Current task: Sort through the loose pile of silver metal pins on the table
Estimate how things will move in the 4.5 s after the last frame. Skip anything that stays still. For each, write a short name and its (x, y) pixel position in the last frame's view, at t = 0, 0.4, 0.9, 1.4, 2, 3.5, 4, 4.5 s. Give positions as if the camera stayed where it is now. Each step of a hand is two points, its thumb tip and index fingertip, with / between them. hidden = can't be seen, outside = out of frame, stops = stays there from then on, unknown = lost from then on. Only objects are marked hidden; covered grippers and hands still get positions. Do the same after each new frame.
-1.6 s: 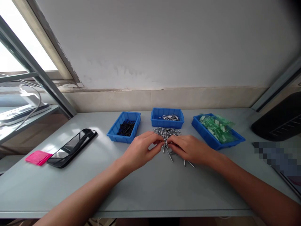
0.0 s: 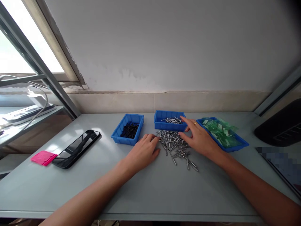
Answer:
left hand: (159, 148)/(161, 139) (151, 142)/(154, 141) (163, 147)/(169, 141) (167, 150)/(170, 146) (168, 150)/(170, 148) (168, 146)/(169, 145) (169, 148)/(168, 148) (166, 142)/(166, 147)
right hand: (181, 132)/(180, 118) (177, 143)/(171, 139) (174, 147)/(168, 142) (174, 149)/(172, 151) (173, 151)/(170, 153) (174, 151)/(171, 152) (175, 148)/(170, 147) (178, 142)/(174, 143)

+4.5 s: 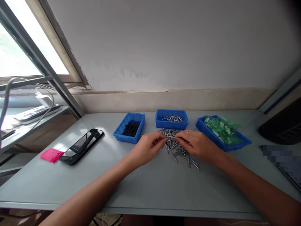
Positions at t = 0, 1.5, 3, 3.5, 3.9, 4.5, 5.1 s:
left hand: (166, 139)/(167, 144) (155, 147)/(158, 147) (170, 147)/(170, 146) (170, 146)/(169, 148) (170, 144)/(169, 145) (169, 144)/(169, 146) (169, 144)/(170, 144)
right hand: (178, 140)/(175, 141) (176, 143)/(170, 138) (173, 149)/(171, 151) (177, 148)/(167, 143) (174, 148)/(170, 147) (177, 144)/(171, 137) (173, 150)/(171, 151)

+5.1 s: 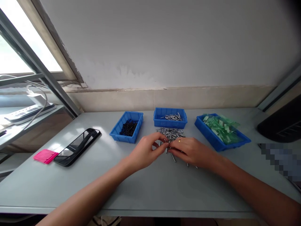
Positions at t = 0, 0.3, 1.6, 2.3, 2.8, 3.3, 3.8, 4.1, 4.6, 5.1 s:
silver metal pin: (169, 143) (169, 140) (169, 139) (168, 140) (167, 142) (168, 140) (169, 135) (168, 137) hidden hidden
left hand: (167, 144)/(168, 144) (167, 146)/(167, 148) (165, 139)/(168, 139) (166, 143)/(167, 135) (165, 143)/(166, 143) (167, 143)/(168, 143) (163, 137)/(164, 140) (163, 137)/(164, 140) (164, 151)/(166, 146) (154, 143)/(158, 143)
right hand: (171, 150)/(170, 151) (175, 144)/(169, 139) (175, 144)/(171, 141) (174, 143)/(171, 143) (172, 147)/(170, 147) (175, 142)/(171, 141) (176, 140)/(172, 137) (175, 146)/(169, 142) (181, 129)/(179, 114) (175, 141)/(169, 138)

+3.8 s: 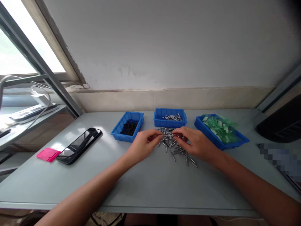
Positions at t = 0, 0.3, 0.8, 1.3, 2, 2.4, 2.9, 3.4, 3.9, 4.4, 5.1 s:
left hand: (162, 137)/(164, 140) (163, 137)/(163, 140) (164, 150)/(166, 145) (154, 142)/(157, 143) (165, 145)/(166, 144) (168, 147)/(169, 145) (166, 146)/(167, 145) (166, 142)/(167, 142) (165, 144)/(166, 143) (166, 145)/(167, 143) (165, 145)/(165, 145)
right hand: (175, 139)/(172, 136) (174, 146)/(169, 142) (180, 129)/(179, 114) (175, 141)/(169, 138) (173, 144)/(169, 143) (171, 148)/(170, 151) (175, 143)/(170, 144) (176, 142)/(171, 142) (173, 144)/(170, 144) (173, 145)/(169, 144) (174, 145)/(170, 138)

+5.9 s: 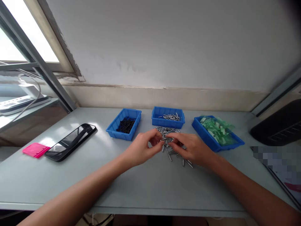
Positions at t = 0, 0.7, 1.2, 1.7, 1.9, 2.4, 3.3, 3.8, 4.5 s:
silver metal pin: hidden hidden hidden hidden hidden hidden hidden (152, 140) (165, 143)
left hand: (163, 144)/(162, 145) (162, 139)/(162, 142) (164, 144)/(166, 144) (164, 143)/(165, 144) (165, 145)/(166, 144) (162, 139)/(163, 138) (158, 150)/(161, 149) (155, 141)/(159, 139) (161, 145)/(164, 144)
right hand: (171, 146)/(166, 140) (174, 139)/(170, 140) (170, 148)/(168, 149) (172, 143)/(167, 136) (171, 145)/(166, 143) (173, 144)/(168, 140) (174, 136)/(170, 132) (171, 142)/(166, 137) (171, 145)/(168, 145)

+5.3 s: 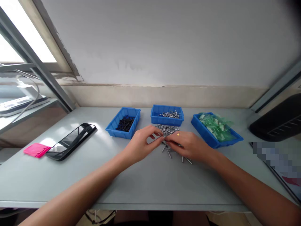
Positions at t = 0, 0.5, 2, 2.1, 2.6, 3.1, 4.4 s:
silver metal pin: (164, 139) (165, 140) (165, 134) (165, 136) (172, 139) hidden hidden
left hand: (162, 138)/(162, 138) (163, 142)/(163, 141) (160, 137)/(161, 138) (160, 137)/(161, 138) (160, 138)/(161, 141) (161, 151)/(162, 147) (162, 145)/(162, 144)
right hand: (169, 143)/(164, 143) (171, 144)/(163, 140) (172, 138)/(170, 138) (172, 139)/(170, 138) (175, 141)/(176, 144) (174, 133)/(169, 125) (169, 143)/(165, 143)

